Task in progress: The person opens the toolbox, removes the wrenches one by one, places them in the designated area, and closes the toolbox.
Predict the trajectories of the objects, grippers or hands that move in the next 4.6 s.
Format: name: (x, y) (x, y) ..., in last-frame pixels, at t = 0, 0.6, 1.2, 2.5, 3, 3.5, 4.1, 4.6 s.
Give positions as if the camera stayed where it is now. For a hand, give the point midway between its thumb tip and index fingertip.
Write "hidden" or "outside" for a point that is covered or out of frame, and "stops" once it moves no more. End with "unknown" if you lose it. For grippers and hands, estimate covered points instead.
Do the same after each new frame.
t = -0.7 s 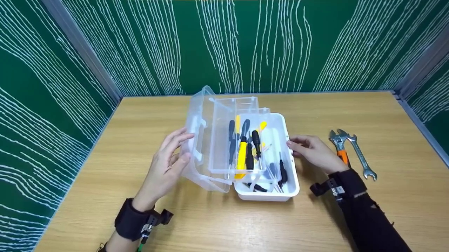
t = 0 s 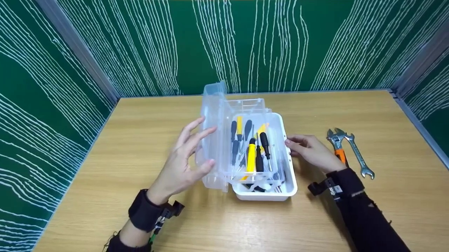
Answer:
white plastic toolbox with clear lid: (251, 149) (256, 149) (258, 149) (261, 148) (263, 150) stops
left hand: (225, 143) (247, 150) (270, 153) (300, 166) (302, 173) (303, 176) (271, 135) (247, 129)

